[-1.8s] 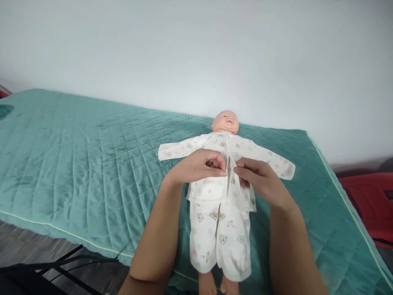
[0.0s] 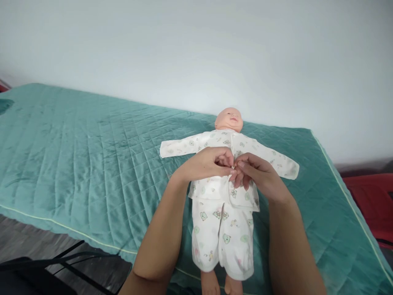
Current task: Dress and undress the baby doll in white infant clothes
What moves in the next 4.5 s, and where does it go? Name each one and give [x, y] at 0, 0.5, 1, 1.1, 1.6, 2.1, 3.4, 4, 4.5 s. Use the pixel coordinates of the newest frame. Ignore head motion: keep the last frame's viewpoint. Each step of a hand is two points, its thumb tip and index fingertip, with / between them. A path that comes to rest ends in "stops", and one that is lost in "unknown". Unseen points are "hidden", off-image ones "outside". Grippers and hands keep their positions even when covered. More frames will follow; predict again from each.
left hand: [236, 172]/[232, 168] [233, 170]/[232, 166] [228, 170]/[231, 168] [227, 170]/[230, 169] [228, 171]/[233, 166] [228, 173]/[232, 167] [225, 149]/[236, 147] [224, 148]/[235, 149] [227, 146]/[230, 147]
right hand: [238, 161]/[236, 168] [235, 165]/[234, 167] [233, 169]/[233, 169] [233, 169]/[234, 169] [234, 168]/[233, 166] [233, 167]/[232, 167] [242, 156]/[238, 152] [243, 155]/[237, 154] [241, 157]/[240, 151]

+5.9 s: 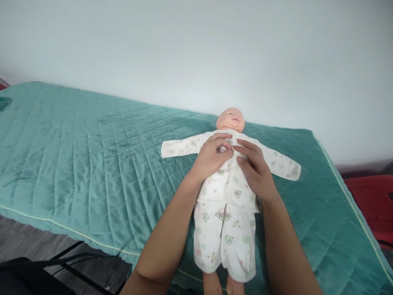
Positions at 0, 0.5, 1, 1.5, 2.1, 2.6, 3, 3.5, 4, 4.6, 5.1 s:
left hand: [232, 151]/[232, 153] [229, 145]/[236, 138] [226, 147]/[235, 136] [225, 147]/[234, 137] [225, 147]/[234, 137] [226, 146]/[233, 135] [199, 149]/[200, 139] [169, 156]/[168, 143] [168, 154]/[171, 145] [163, 156]/[165, 144] [179, 204]/[178, 189]
right hand: [240, 159]/[233, 148] [241, 158]/[236, 150] [241, 158]/[239, 147] [237, 156]/[235, 140] [239, 153]/[234, 141] [264, 149]/[259, 145] [261, 159]/[262, 148] [285, 180]/[292, 168] [283, 175]/[294, 163] [287, 175]/[302, 163] [265, 239]/[268, 218]

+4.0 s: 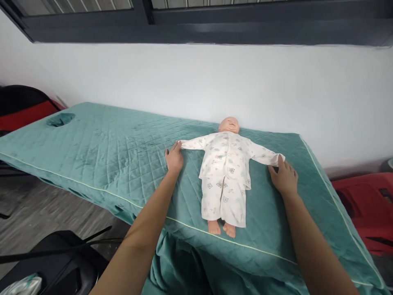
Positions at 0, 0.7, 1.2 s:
left hand: [184, 147]/[185, 142] [179, 151]/[180, 143] [191, 181]/[189, 171]
right hand: [270, 165]/[279, 156] [275, 166]/[286, 156] [252, 203]/[254, 189]

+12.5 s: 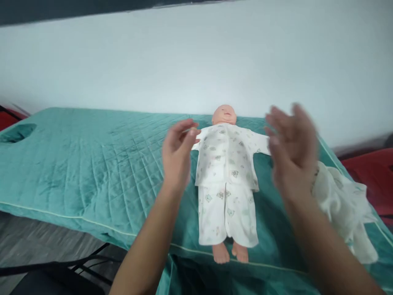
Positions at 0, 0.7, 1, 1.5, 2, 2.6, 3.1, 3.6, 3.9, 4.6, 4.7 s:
left hand: [197, 127]/[201, 122] [223, 127]/[229, 125] [223, 127]/[231, 124] [225, 141]/[229, 137] [225, 141]/[229, 136] [224, 141]/[231, 135] [226, 144]/[231, 145] [227, 157]/[231, 156] [228, 160]/[230, 157] [228, 158]/[228, 156] [229, 156]/[228, 156]
right hand: [262, 133]/[272, 104] [232, 131]/[228, 128] [230, 132]/[224, 128] [235, 151]/[232, 139] [234, 145]/[229, 139] [229, 138]/[232, 138] [234, 137]/[234, 138] [230, 157]/[228, 139] stops

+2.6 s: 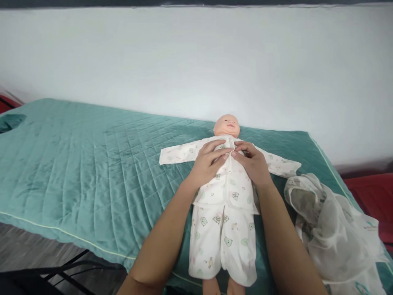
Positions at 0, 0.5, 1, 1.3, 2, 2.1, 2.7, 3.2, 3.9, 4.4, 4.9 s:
left hand: [226, 157]/[234, 151] [228, 161]/[234, 162] [228, 176]/[233, 175] [229, 179]/[232, 175] [230, 176]/[230, 175] [231, 174]/[229, 174] [229, 166]/[230, 170] [226, 161]/[222, 161] [205, 146]/[205, 140] [196, 145]/[200, 140] [185, 154]/[189, 144]
right hand: [232, 153]/[235, 153] [238, 153]/[237, 154] [232, 177]/[231, 155] [233, 176]/[231, 155] [231, 175]/[232, 155] [231, 175]/[232, 155] [230, 170]/[237, 161] [251, 153]/[256, 152] [247, 157]/[246, 148] [252, 156]/[246, 145] [269, 153]/[261, 151]

